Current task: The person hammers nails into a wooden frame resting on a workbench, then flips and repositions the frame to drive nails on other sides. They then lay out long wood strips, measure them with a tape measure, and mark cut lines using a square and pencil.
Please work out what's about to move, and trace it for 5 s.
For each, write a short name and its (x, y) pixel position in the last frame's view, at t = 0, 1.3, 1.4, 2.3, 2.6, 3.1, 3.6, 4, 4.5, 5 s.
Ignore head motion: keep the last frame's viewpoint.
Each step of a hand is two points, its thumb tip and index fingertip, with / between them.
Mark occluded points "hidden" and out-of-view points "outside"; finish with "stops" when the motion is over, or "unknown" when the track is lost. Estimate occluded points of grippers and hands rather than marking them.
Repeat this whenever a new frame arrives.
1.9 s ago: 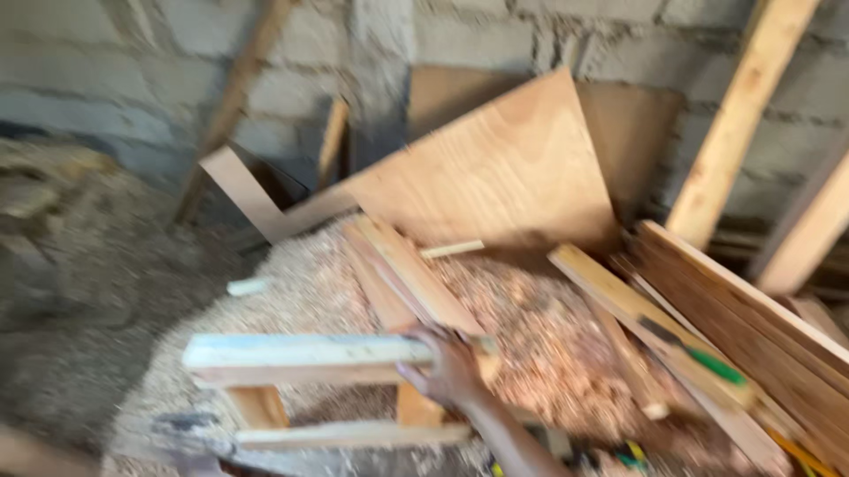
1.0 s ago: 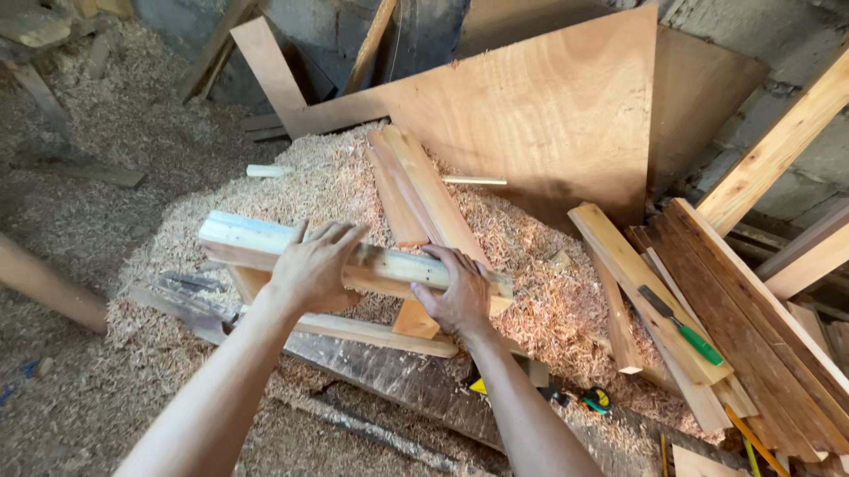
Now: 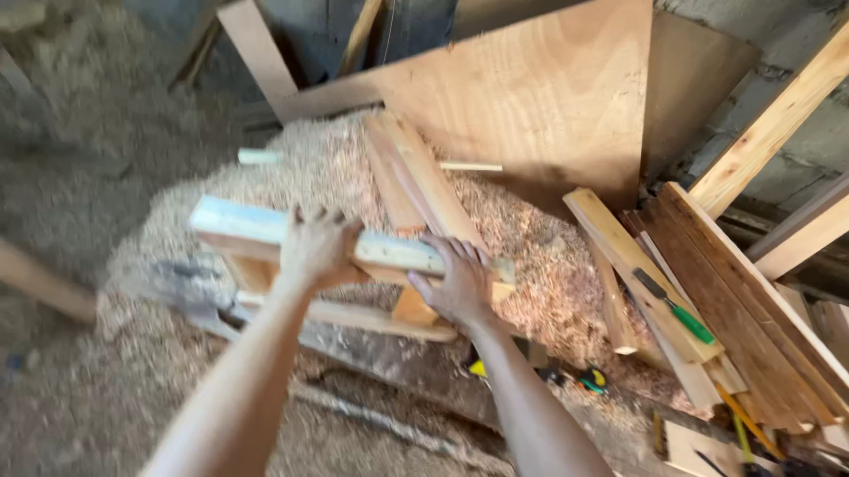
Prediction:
wooden frame: (342, 272) (404, 308) (404, 309) (431, 320) (438, 317) (441, 322) (456, 332) (465, 337) (484, 337) (486, 331)
left hand: (363, 286)/(357, 231) (427, 310)/(419, 276) (427, 314)/(416, 285) (445, 319)/(434, 288) (452, 322)/(445, 291) (443, 317)/(441, 293) (473, 333)/(468, 311) (486, 338)/(475, 314) (504, 338)/(489, 305) (503, 332)/(491, 299)
right hand: (409, 280)/(422, 239) (484, 305)/(490, 276) (488, 305)/(492, 273) (504, 309)/(508, 276) (518, 328)/(518, 282) (512, 324)/(513, 277) (538, 340)/(542, 295) (545, 348)/(545, 296) (557, 347)/(559, 296) (553, 340)/(562, 290)

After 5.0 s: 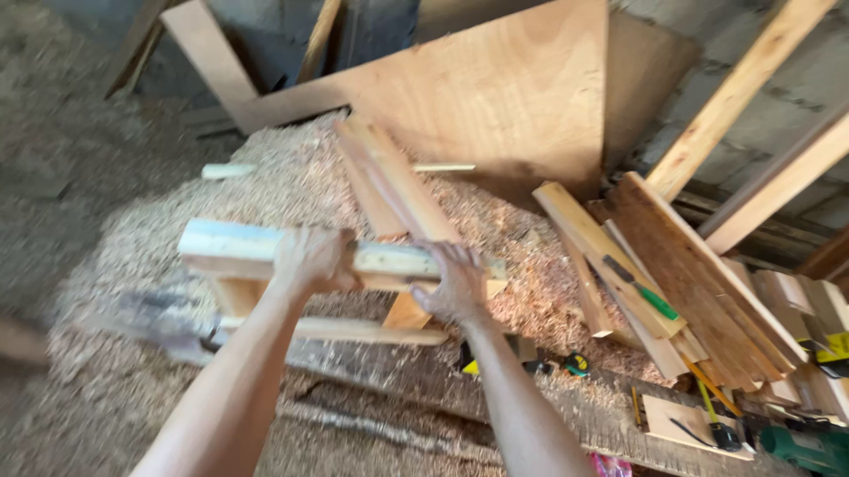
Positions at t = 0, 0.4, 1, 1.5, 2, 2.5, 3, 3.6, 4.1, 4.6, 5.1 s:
wooden frame: (338, 284) (340, 287) (340, 290) (340, 307) (419, 314) (427, 314) (380, 316) (376, 313) (384, 317) (359, 314) (359, 314)
claw hammer: hidden hidden hidden (524, 412) (524, 412) (524, 412) (524, 412) (524, 412) (549, 385) (500, 279) (348, 250)
metal nail: hidden hidden hidden hidden hidden hidden (524, 283) hidden hidden (366, 243) (218, 239)
left hand: (354, 283)/(344, 251) (361, 290)/(351, 258) (440, 304)/(442, 245) (500, 327)/(509, 267) (519, 324)/(530, 281) (540, 324)/(545, 285) (518, 288)/(520, 272) (548, 336)/(547, 330) (535, 323)/(539, 312) (368, 249)/(369, 250) (216, 241)/(231, 241)
right hand: (410, 292)/(416, 241) (420, 300)/(422, 245) (454, 300)/(456, 276) (557, 325)/(556, 314) (548, 396)/(544, 390) (547, 377)/(553, 368) (536, 298)/(534, 283) (563, 369)/(564, 369) (549, 397)/(557, 400) (472, 307)/(481, 294) (297, 283)/(307, 265)

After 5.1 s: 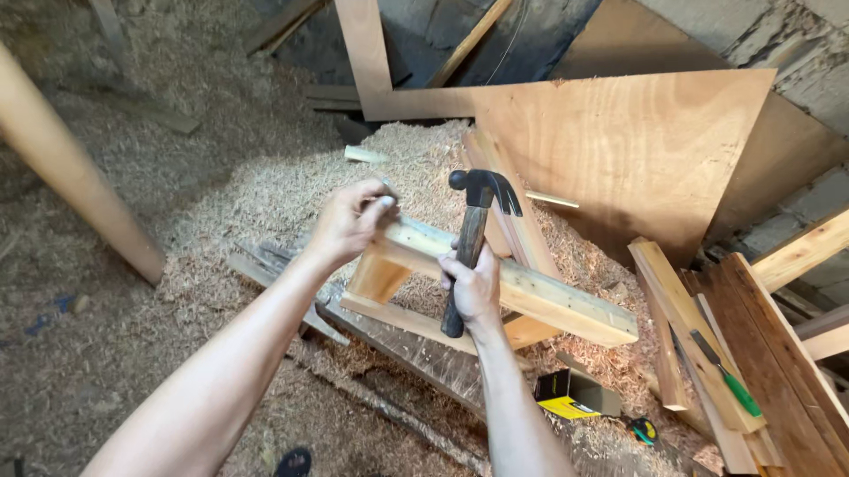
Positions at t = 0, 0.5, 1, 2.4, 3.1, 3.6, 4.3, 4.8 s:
claw hammer: (471, 241) (492, 242) (486, 229) (487, 221) (507, 209) (496, 229) (502, 256) (527, 243)
metal nail: (390, 199) (405, 203) (412, 208) (422, 219) (425, 227) (426, 235) (455, 233) (456, 241)
left hand: (390, 199)/(398, 204) (405, 212)/(414, 224) (410, 217)/(420, 227) (418, 227)/(429, 238) (419, 232)/(430, 245) (423, 241)/(430, 251) (450, 242)/(455, 252) (453, 246)/(453, 255)
right hand: (444, 256)/(453, 243) (467, 250)/(473, 240) (469, 220)/(470, 227) (467, 220)/(471, 217) (499, 204)/(496, 205) (487, 228)/(491, 222) (499, 240)/(498, 248) (521, 240)/(521, 242)

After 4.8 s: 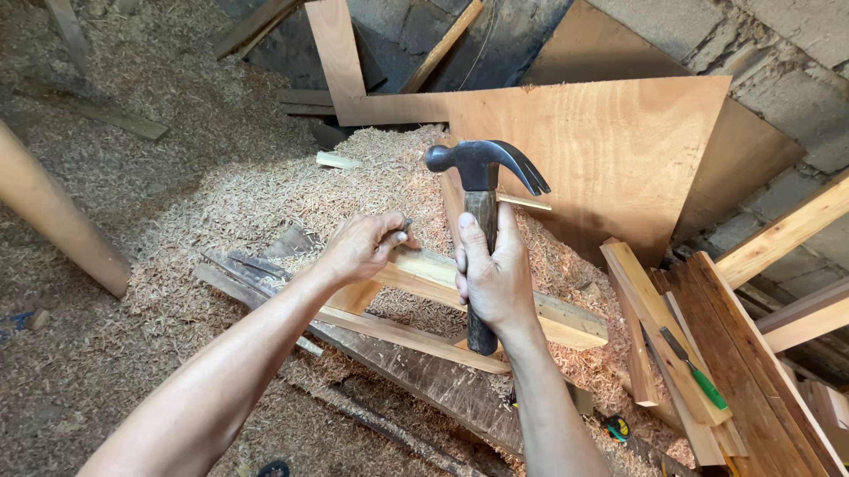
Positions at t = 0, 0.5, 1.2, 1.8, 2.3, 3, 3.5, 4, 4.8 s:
claw hammer: (480, 228) (697, 189) (562, 147) (497, 216) (484, 234) (507, 273) (643, 372) (611, 468) hidden
metal nail: (406, 228) (406, 230) (404, 225) (405, 230) (410, 237) (472, 248) (614, 343) (571, 446) (538, 421)
left hand: (402, 233)/(403, 244) (403, 233)/(408, 245) (406, 230)/(406, 242) (405, 235)/(407, 245) (403, 239)/(407, 252) (466, 254)/(470, 249) (606, 352)/(605, 344) (577, 450)/(575, 454) (542, 417)/(539, 417)
right hand: (464, 216)/(465, 220) (592, 191)/(557, 212) (531, 142)/(538, 150) (485, 208)/(483, 201) (472, 225)/(471, 230) (519, 252)/(502, 265) (650, 362)/(642, 361) (607, 462)/(607, 467) (595, 396)/(599, 387)

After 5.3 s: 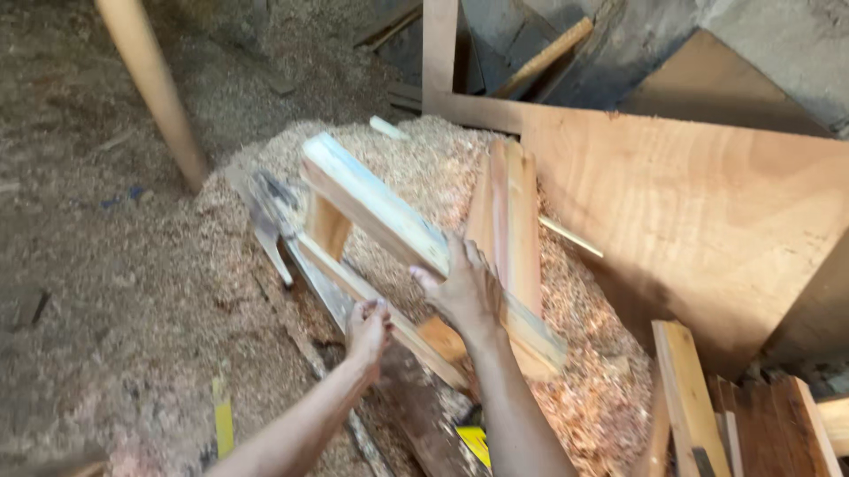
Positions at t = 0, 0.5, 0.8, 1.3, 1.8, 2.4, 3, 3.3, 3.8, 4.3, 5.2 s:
wooden frame: (411, 265) (438, 220) (488, 193) (448, 267) (461, 266) (455, 280) (427, 275) (410, 282) (414, 314) (354, 356) (410, 316)
left hand: (385, 295)/(384, 294) (365, 204)/(358, 201) (421, 142)/(412, 108) (404, 225)/(393, 181) (416, 235)/(397, 167) (433, 194)/(453, 140) (428, 216)/(433, 155) (422, 217)/(437, 151) (419, 219)/(428, 161) (287, 175)/(282, 119) (405, 126)/(420, 110)
right hand: (411, 267)/(448, 227) (491, 262)/(534, 239) (553, 312)/(570, 313) (492, 367)/(503, 363) (602, 340)/(607, 325) (592, 323)/(625, 313) (585, 346)/(623, 335) (553, 379)/(602, 371) (529, 386)/(599, 383) outside/(486, 439) (490, 383)/(615, 410)

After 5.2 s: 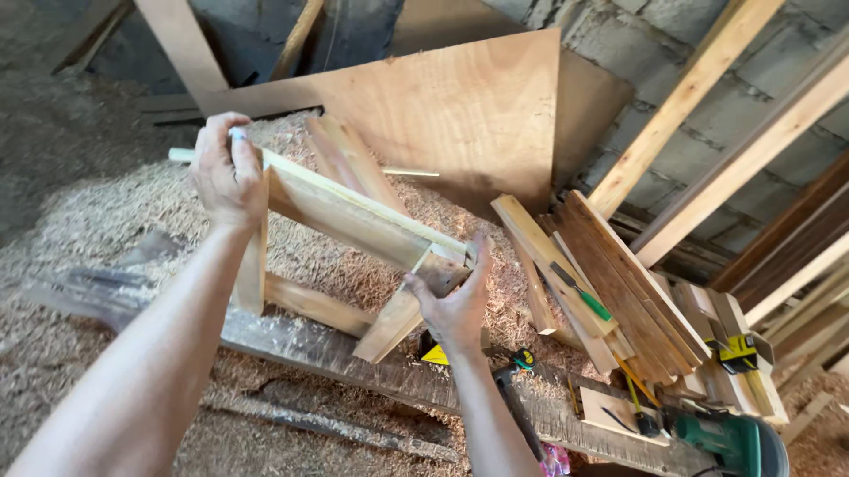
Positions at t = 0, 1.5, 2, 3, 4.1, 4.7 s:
wooden frame: (342, 252) (334, 253) (347, 256) (339, 250) (373, 205) (363, 220)
left hand: (238, 123)/(243, 105) (307, 219)/(324, 218) (324, 219)/(333, 210) (342, 241)/(343, 240) (267, 189)/(289, 218) (275, 221)/(307, 241)
right hand: (409, 277)/(482, 237) (407, 297)/(427, 256) (407, 291)/(427, 259) (426, 291)/(444, 257) (459, 218)/(438, 225) (432, 218)/(424, 225)

